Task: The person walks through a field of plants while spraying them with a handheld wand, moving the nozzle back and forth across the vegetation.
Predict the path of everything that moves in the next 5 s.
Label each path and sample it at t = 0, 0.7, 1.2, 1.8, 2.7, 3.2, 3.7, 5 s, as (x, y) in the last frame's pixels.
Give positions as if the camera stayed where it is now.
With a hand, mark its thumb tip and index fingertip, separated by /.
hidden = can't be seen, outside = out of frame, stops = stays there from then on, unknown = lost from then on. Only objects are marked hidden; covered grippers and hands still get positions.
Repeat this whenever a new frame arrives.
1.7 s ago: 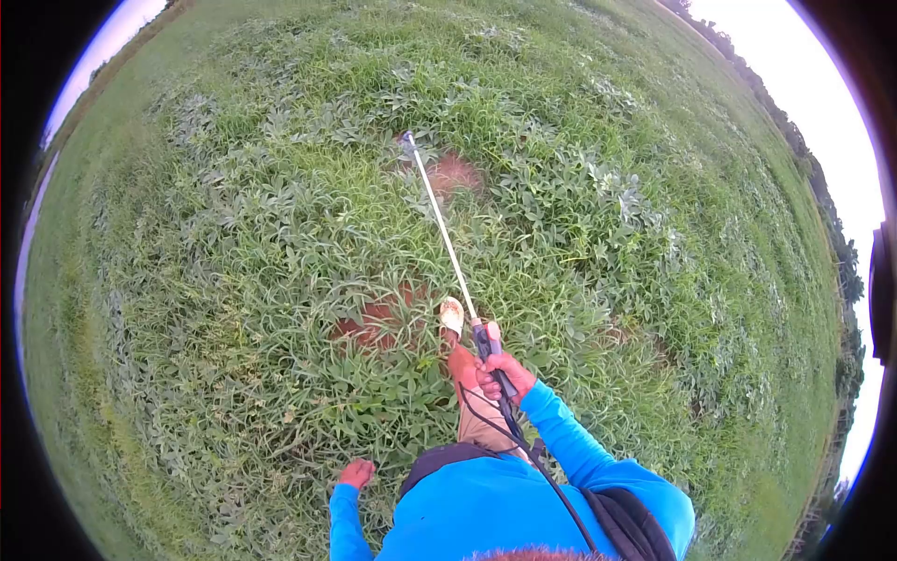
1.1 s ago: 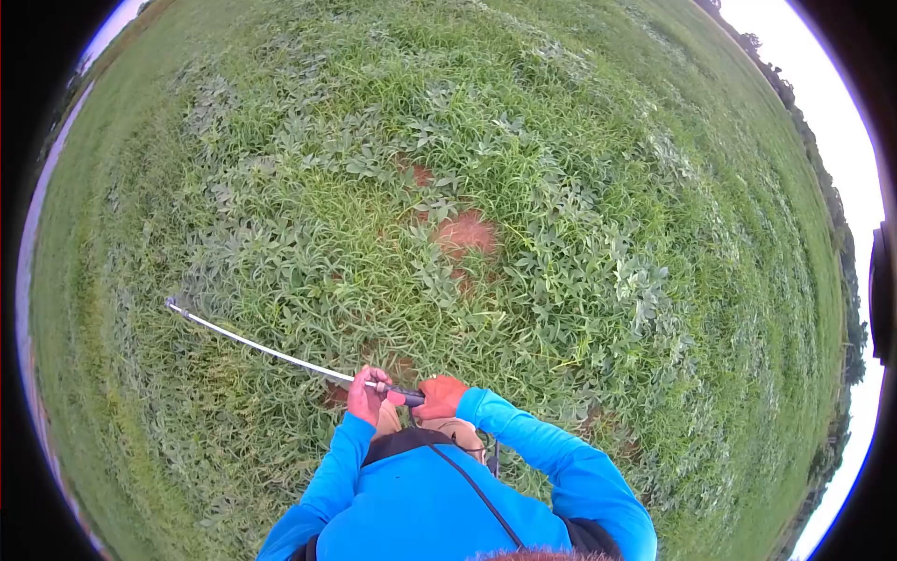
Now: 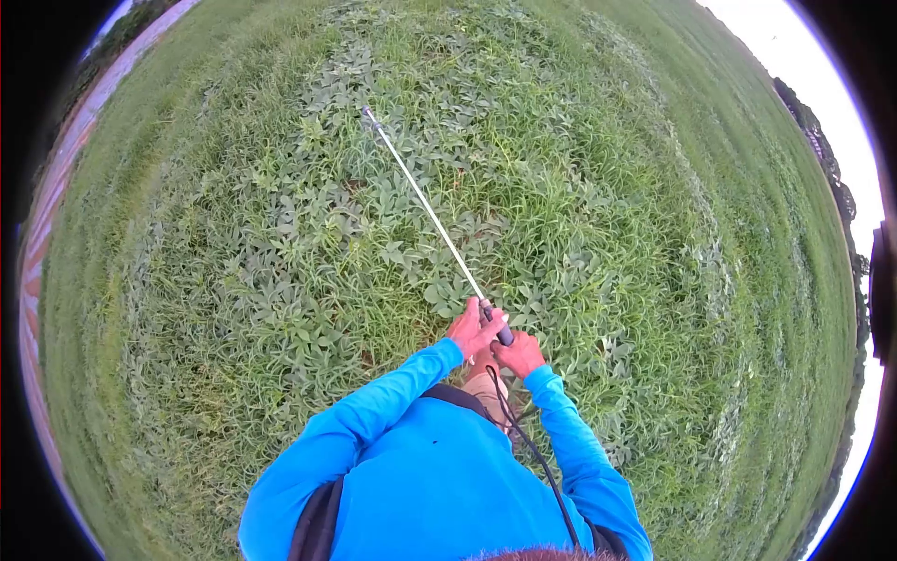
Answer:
metal sprayer wand with blue nozzle: (448, 243) (468, 103) (481, 60) (490, 48) (485, 19) outside outside outside
left hand: (504, 321)/(486, 307) (518, 132)/(509, 139) (473, 56)/(479, 64) (436, 47)/(436, 51) (422, 27)/(424, 29) outside outside outside
right hand: (494, 344)/(505, 345) (520, 161)/(523, 167) (515, 69)/(522, 83) (506, 55)/(512, 59) (496, 23)/(500, 24) (478, 1)/(481, 2) outside outside

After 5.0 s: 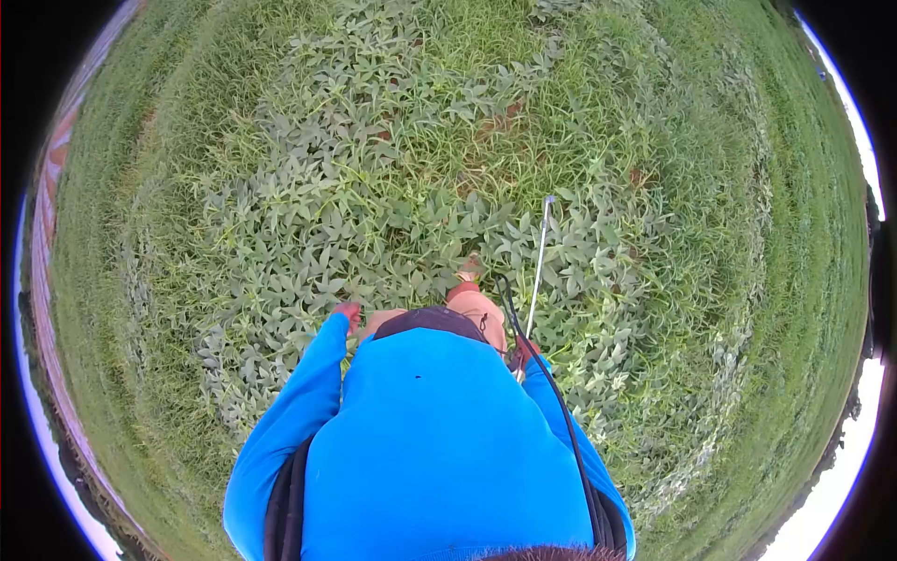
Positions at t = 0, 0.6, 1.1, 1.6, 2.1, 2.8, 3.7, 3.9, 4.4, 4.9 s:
metal sprayer wand with blue nozzle: (534, 299) (570, 110) (574, 54) outside outside outside outside outside outside outside
left hand: (357, 306)/(360, 310) (416, 158)/(413, 164) outside outside outside outside outside outside outside outside
right hand: (516, 334)/(515, 345) (574, 149)/(579, 159) (575, 78)/(576, 86) outside/(566, 4) outside outside outside outside outside outside

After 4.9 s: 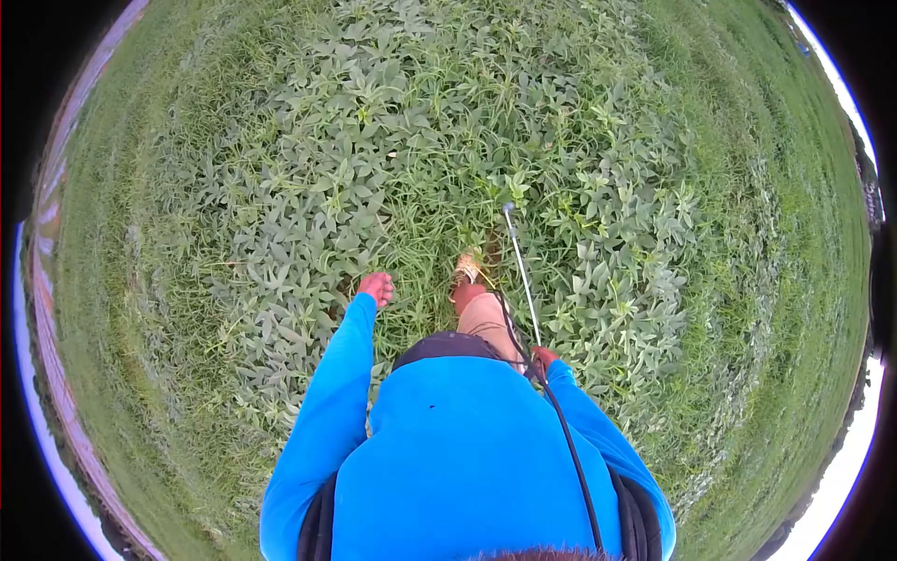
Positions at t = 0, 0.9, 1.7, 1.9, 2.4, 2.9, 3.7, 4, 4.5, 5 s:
metal sprayer wand with blue nozzle: (530, 300) (561, 59) outside outside outside outside outside outside stops
left hand: (384, 274)/(389, 280) (428, 127)/(425, 134) outside outside outside outside outside outside outside outside
right hand: (531, 348)/(534, 358) (559, 78)/(560, 88) (566, 10)/(569, 13) outside outside outside outside outside stops

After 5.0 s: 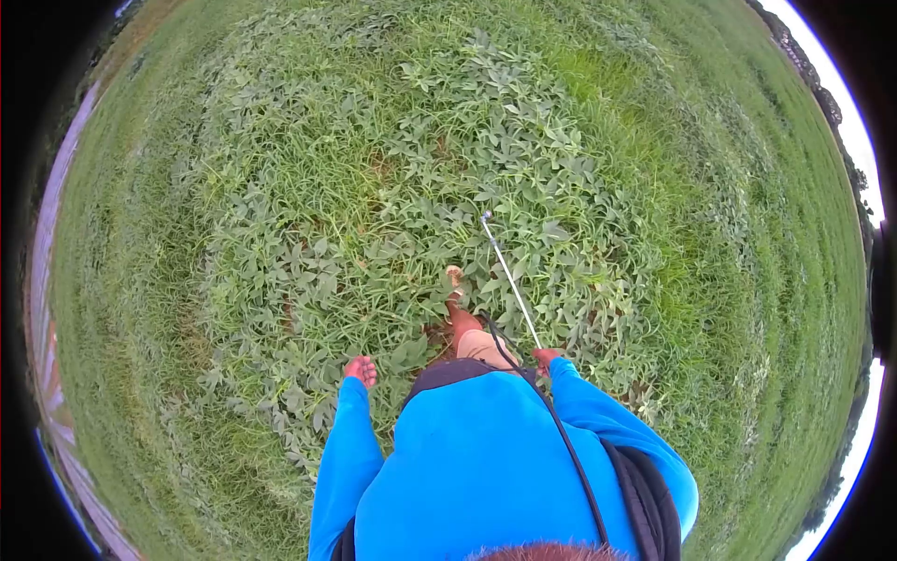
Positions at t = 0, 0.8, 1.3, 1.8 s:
metal sprayer wand with blue nozzle: (521, 304) (413, 98) (403, 35) (399, 4)
left hand: (363, 359)/(368, 361) (313, 186)/(315, 188) (288, 85)/(292, 88) (324, 54)/(323, 62)
right hand: (530, 351)/(533, 360) (436, 120)/(445, 125) (412, 48)/(417, 55) (410, 9)/(414, 10)

